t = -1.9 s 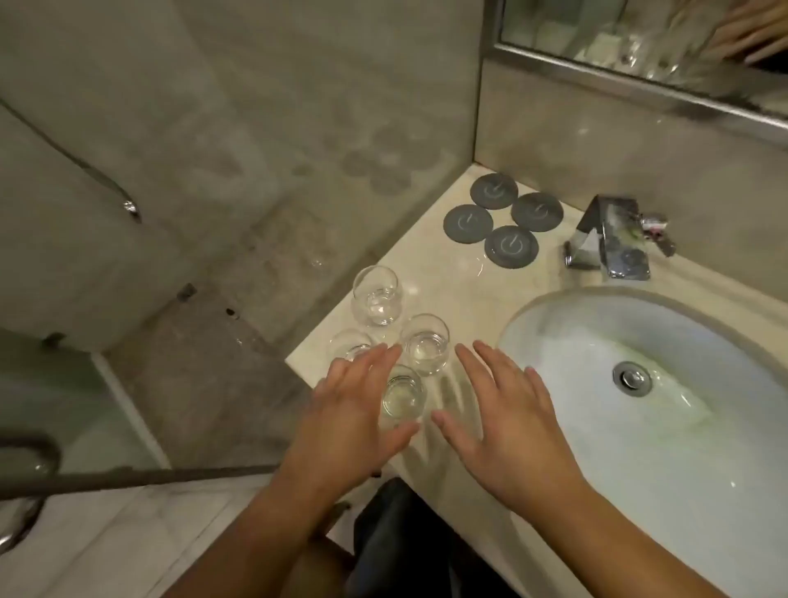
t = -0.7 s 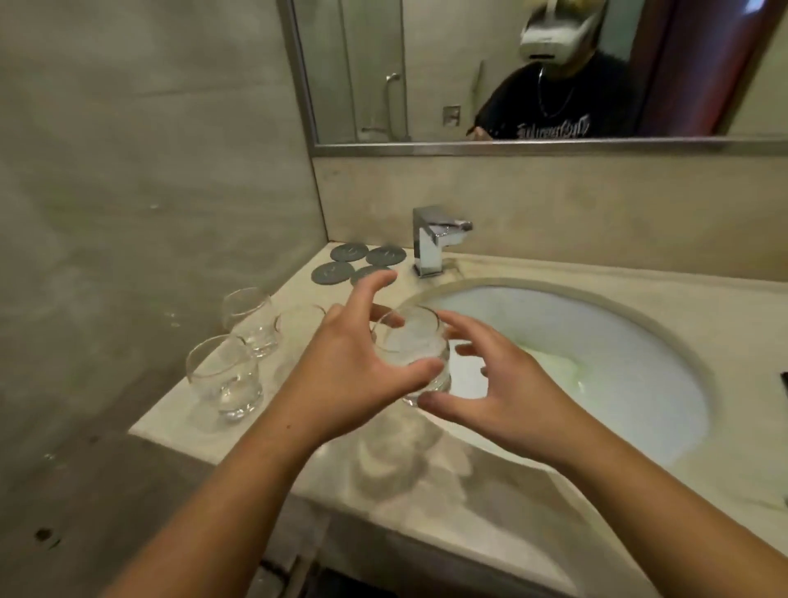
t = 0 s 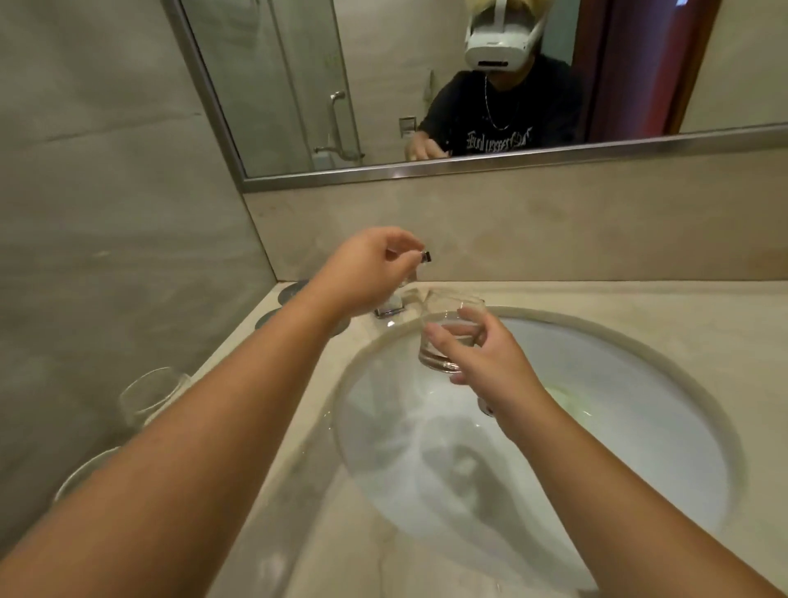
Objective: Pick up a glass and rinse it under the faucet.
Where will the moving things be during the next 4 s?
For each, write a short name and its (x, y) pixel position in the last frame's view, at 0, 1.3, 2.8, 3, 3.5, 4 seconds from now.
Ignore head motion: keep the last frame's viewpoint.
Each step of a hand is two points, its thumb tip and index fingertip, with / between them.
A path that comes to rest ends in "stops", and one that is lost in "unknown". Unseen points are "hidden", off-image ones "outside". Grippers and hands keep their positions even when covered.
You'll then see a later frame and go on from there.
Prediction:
clear drinking glass: (451, 332) (461, 342) (465, 341) (470, 337) (430, 331) (414, 334)
left hand: (416, 254)/(423, 251) (429, 252)/(435, 253) (444, 208)/(451, 200) (420, 243)/(435, 235) (438, 353)/(409, 319) (417, 359)/(411, 338)
right hand: (428, 322)/(453, 310) (453, 330)/(459, 330) (458, 326)/(466, 327) (457, 322)/(468, 325) (427, 326)/(422, 330) (438, 317)/(424, 325)

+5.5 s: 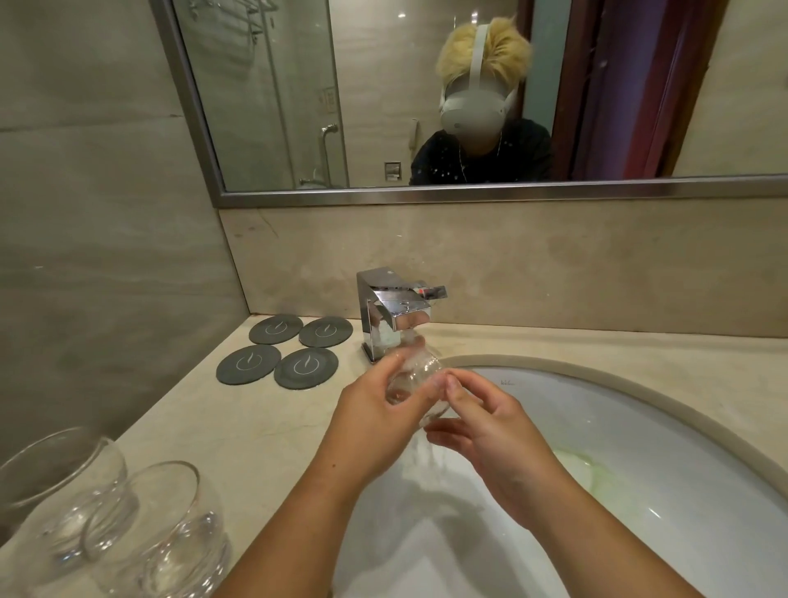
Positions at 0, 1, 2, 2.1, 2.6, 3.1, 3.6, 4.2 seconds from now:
left hand: (443, 373)/(433, 343) (406, 351)/(420, 349) (437, 373)/(433, 356) (442, 380)/(435, 350) (431, 366)/(432, 354) (430, 358)/(434, 353) (441, 416)/(424, 350) (401, 356)/(400, 367)
right hand: (445, 379)/(428, 375) (447, 374)/(438, 364) (446, 377)/(437, 382) (445, 379)/(437, 383) (429, 389)/(423, 396) (426, 393)/(420, 395) (445, 381)/(434, 381) (428, 396)/(415, 391)

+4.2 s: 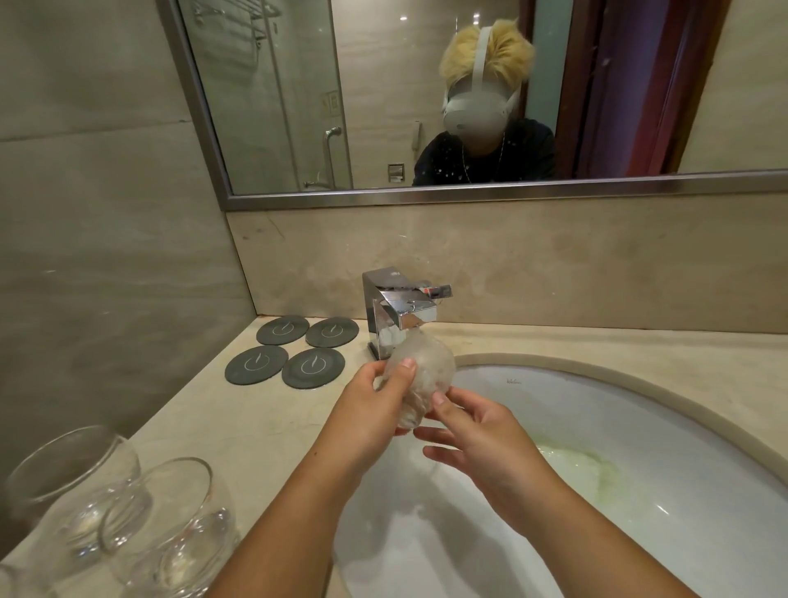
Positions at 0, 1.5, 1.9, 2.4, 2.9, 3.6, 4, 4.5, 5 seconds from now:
clear drinking glass: (419, 374) (430, 382) (445, 390) (439, 390) (437, 390) (443, 384) (424, 379) (429, 386) (419, 388)
left hand: (407, 354)/(406, 365) (441, 400)/(395, 347) (445, 411)/(449, 375) (455, 389)/(454, 381) (443, 406)/(450, 391) (460, 404)/(420, 349) (451, 397)/(411, 353) (461, 414)/(418, 342) (444, 380)/(409, 362)
right hand: (434, 394)/(421, 389) (422, 417)/(444, 353) (441, 426)/(445, 357) (429, 422)/(433, 354) (454, 359)/(425, 386) (471, 372)/(427, 383) (452, 365)/(420, 394) (442, 386)/(415, 399) (447, 362)/(414, 401)

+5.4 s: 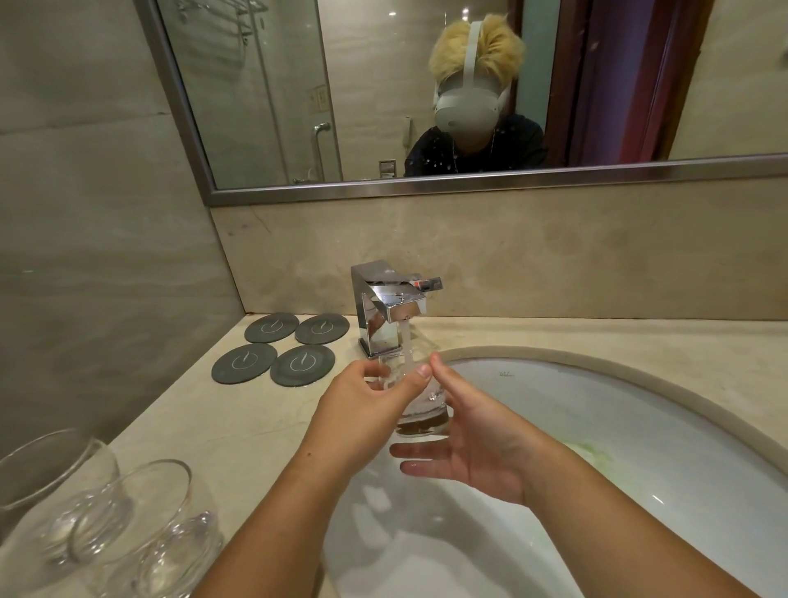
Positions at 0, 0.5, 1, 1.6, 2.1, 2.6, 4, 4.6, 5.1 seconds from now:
clear drinking glass: (415, 392) (432, 386) (429, 381) (436, 371) (419, 386) (419, 385) (407, 379) (409, 370) (421, 391)
left hand: (423, 362)/(390, 362) (445, 394)/(436, 409) (443, 395)/(439, 398) (440, 392)/(405, 364) (446, 393)/(401, 357) (446, 420)/(410, 352) (421, 426)/(398, 349) (433, 403)/(394, 362) (434, 429)/(439, 379)
right hand: (420, 352)/(387, 391) (430, 360)/(432, 381) (448, 339)/(436, 365) (463, 333)/(459, 342) (448, 356)/(405, 391) (432, 373)/(416, 374) (421, 420)/(398, 413) (392, 391)/(400, 364) (408, 423)/(402, 382)

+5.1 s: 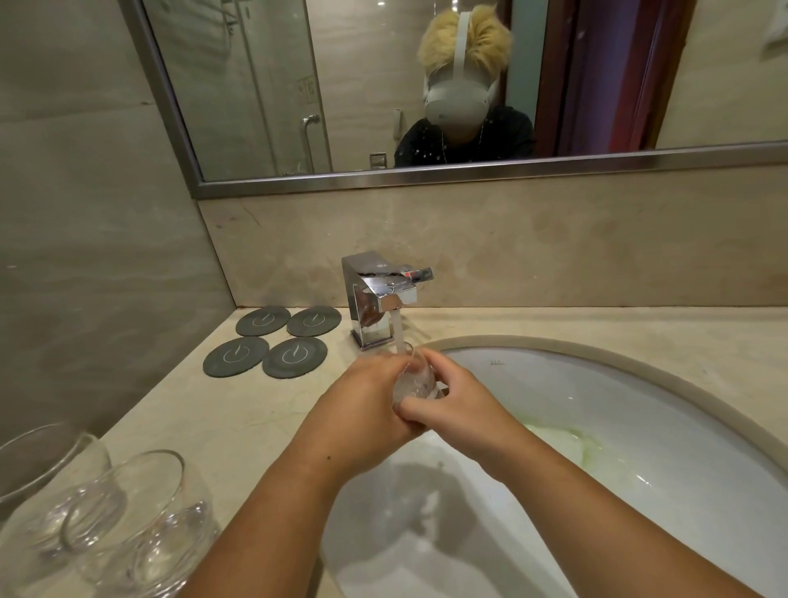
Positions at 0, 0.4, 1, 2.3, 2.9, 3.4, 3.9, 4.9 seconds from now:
clear drinking glass: (412, 380) (413, 374) (419, 368) (405, 361) (408, 368) (406, 371) (422, 402) (441, 404)
left hand: (426, 417)/(430, 367) (424, 417)/(435, 381) (423, 412)/(432, 376) (414, 367)/(396, 359) (428, 384)/(394, 340) (432, 384)/(383, 336) (423, 373)/(407, 390) (461, 412)/(414, 349)
right hand: (401, 411)/(394, 371) (406, 416)/(392, 357) (407, 406)/(412, 346) (426, 331)/(398, 366) (399, 362)/(417, 324) (400, 366)/(411, 318) (402, 343)/(399, 383) (423, 397)/(427, 378)

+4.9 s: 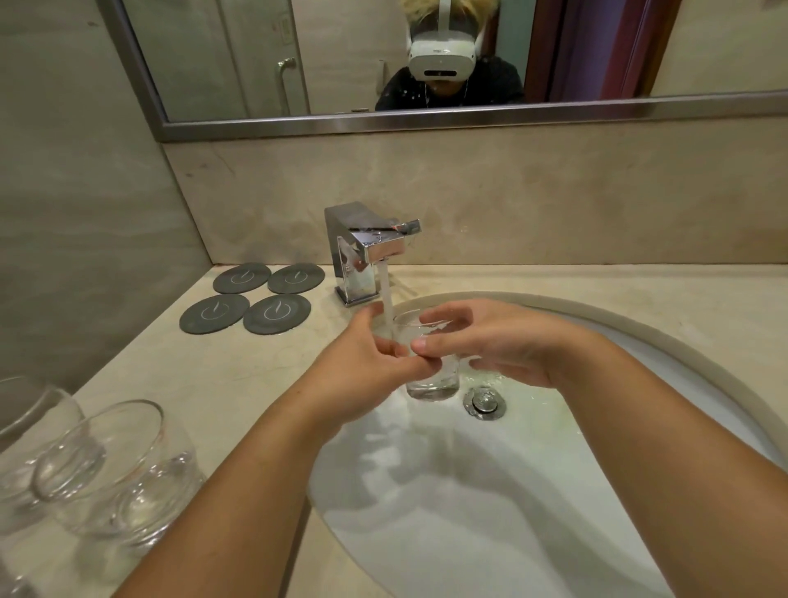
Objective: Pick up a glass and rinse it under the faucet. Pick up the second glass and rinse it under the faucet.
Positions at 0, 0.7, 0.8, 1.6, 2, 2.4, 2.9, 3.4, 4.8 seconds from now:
clear drinking glass: (427, 356) (448, 378) (449, 379) (440, 392) (432, 402) (432, 402) (432, 402) (432, 402) hidden
clear drinking glass: (119, 475) (119, 475) (119, 475) (119, 475) (119, 475) (111, 509) (339, 361) (397, 323) (385, 327)
left hand: (450, 360)/(401, 302) (424, 373)/(416, 363) (424, 372)/(415, 361) (381, 332)/(381, 310) (74, 458)/(116, 400) (45, 518)/(82, 449) (311, 388)/(281, 313) (403, 343)/(375, 301) (369, 314)/(360, 298)
right hand: (411, 349)/(414, 331) (426, 385)/(456, 351) (428, 387)/(458, 352) (354, 388)/(365, 341) outside/(138, 377) (102, 511)/(153, 394) (306, 362)/(362, 294) (391, 309)/(398, 309) (389, 312)/(369, 322)

